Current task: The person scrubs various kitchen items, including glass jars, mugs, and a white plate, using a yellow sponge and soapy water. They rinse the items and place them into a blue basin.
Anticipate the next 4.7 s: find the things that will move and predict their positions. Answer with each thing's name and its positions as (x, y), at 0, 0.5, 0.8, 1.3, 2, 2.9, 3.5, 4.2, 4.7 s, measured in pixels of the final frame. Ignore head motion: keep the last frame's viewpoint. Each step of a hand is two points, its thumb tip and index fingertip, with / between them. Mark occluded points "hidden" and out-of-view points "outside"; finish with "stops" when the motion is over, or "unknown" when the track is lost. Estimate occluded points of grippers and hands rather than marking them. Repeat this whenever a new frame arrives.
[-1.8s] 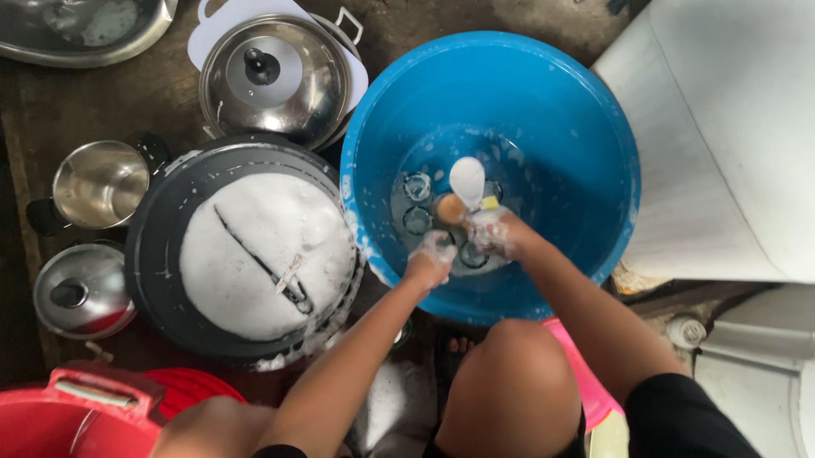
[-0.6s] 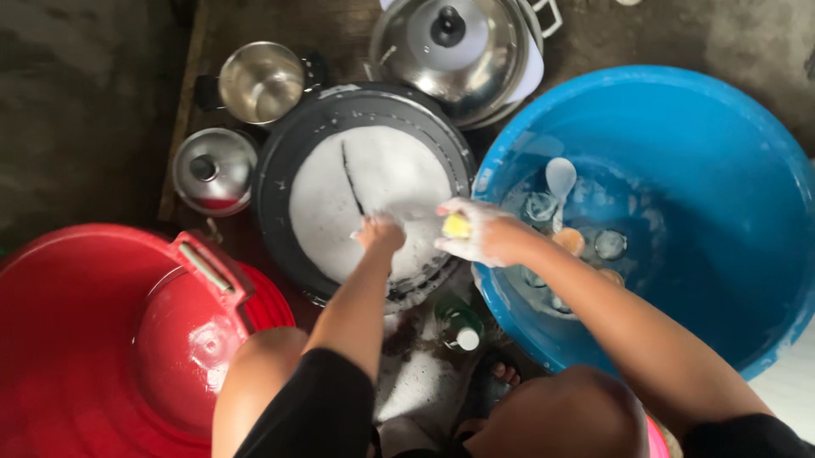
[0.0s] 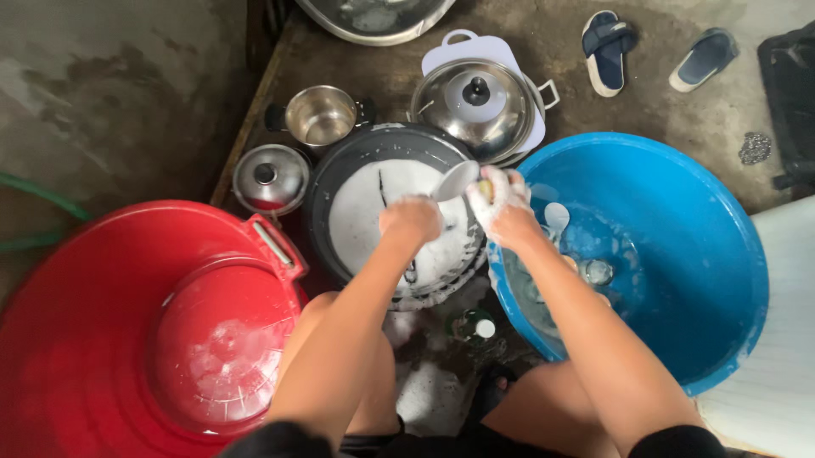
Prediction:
yellow sponge: (484, 191) (484, 187) (509, 167) (516, 189) hidden (512, 219) (469, 193) hidden hidden
white plastic rice paddle: (451, 186) (464, 214) (485, 218) (481, 223) (462, 225) (486, 217) (442, 178) (469, 209) (438, 176)
left hand: (425, 216)/(423, 212) (435, 261)/(446, 244) (454, 267)/(465, 242) (460, 245)/(439, 223) (452, 258)/(449, 253) (472, 255)/(458, 218) (447, 215)/(448, 198) (461, 242)/(454, 212) (461, 234)/(446, 200)
right hand: (465, 190)/(483, 163) (470, 221)/(457, 171) (499, 167)/(506, 166) (532, 156)/(511, 170) (430, 231)/(436, 222) (533, 161)/(509, 188) (475, 196)/(495, 169) (506, 155)/(496, 156) (441, 199)/(442, 188)

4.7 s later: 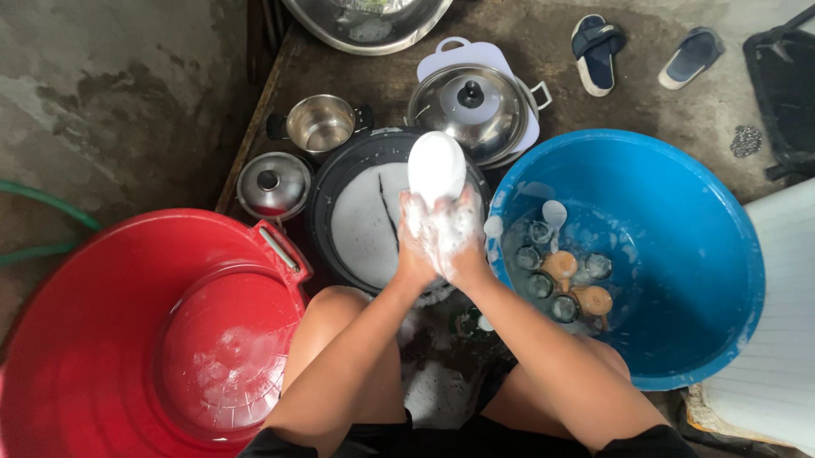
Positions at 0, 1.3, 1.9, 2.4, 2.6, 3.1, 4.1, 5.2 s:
yellow sponge: hidden hidden (460, 218) (421, 222) (432, 233) (431, 186) (512, 188) (459, 226)
white plastic rice paddle: (436, 178) (470, 230) (452, 181) (408, 162) (420, 170) (434, 212) (429, 195) (412, 145)
left hand: (460, 234)/(445, 201) (460, 247)/(450, 234) (448, 218)/(443, 192) (399, 183)/(412, 173) (424, 186)/(421, 173) (411, 187)/(453, 217) (435, 191)/(447, 185) (447, 198)/(452, 202)
right hand: (440, 200)/(440, 189) (474, 189)/(482, 203) (488, 180)/(448, 180) (418, 234)/(411, 192) (435, 239)/(422, 216) (434, 211)/(434, 186) (499, 198)/(503, 181) (449, 234)/(444, 223)

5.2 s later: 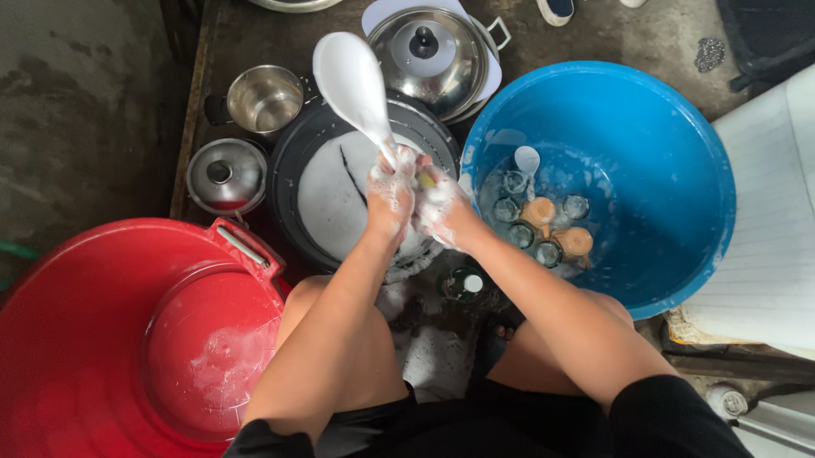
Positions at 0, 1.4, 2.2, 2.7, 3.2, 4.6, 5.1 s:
yellow sponge: (427, 181) (374, 151) (411, 173) (419, 171) (463, 165) (545, 212) (455, 181)
white plastic rice paddle: (360, 99) (390, 209) (402, 229) (421, 225) (454, 205) (548, 161) (545, 161)
black and metal tongs: (354, 182) (354, 182) (354, 182) (354, 182) (354, 182) (354, 182) (374, 178)
left hand: (408, 152)/(415, 156) (387, 165)/(388, 148) (397, 184)/(415, 192) (405, 181)/(428, 211) (453, 206)/(459, 201) (404, 192)/(390, 192) (412, 198)/(397, 209)
right hand: (417, 191)/(411, 180) (358, 121)/(365, 102) (404, 166)/(411, 154) (427, 185)/(424, 161) (479, 137)/(475, 129) (533, 198)/(537, 193) (429, 174)/(438, 161)

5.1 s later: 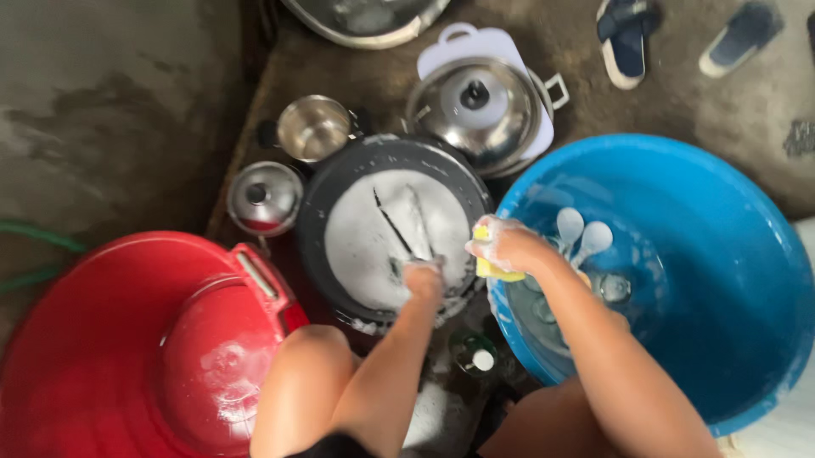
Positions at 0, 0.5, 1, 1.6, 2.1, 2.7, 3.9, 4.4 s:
yellow sponge: (493, 254) (497, 246) (505, 247) (551, 231) (541, 213) (604, 205) (654, 296) (507, 372)
black and metal tongs: (407, 234) (464, 205) (472, 208) (501, 205) (545, 229) (524, 237) (487, 318) (483, 318)
left hand: (444, 254)/(426, 262) (474, 245)/(468, 234) (484, 238)/(496, 221) (507, 273)/(503, 260) (504, 298)/(510, 263) (491, 300)/(493, 264) (499, 353)/(493, 323) (525, 360)/(479, 296)
right hand: (466, 244)/(477, 229) (485, 218)/(479, 204) (499, 214)/(493, 202) (594, 211)/(605, 174) (599, 170)/(563, 173) (620, 175)/(627, 165) (678, 259)/(662, 238) (509, 393)/(529, 295)

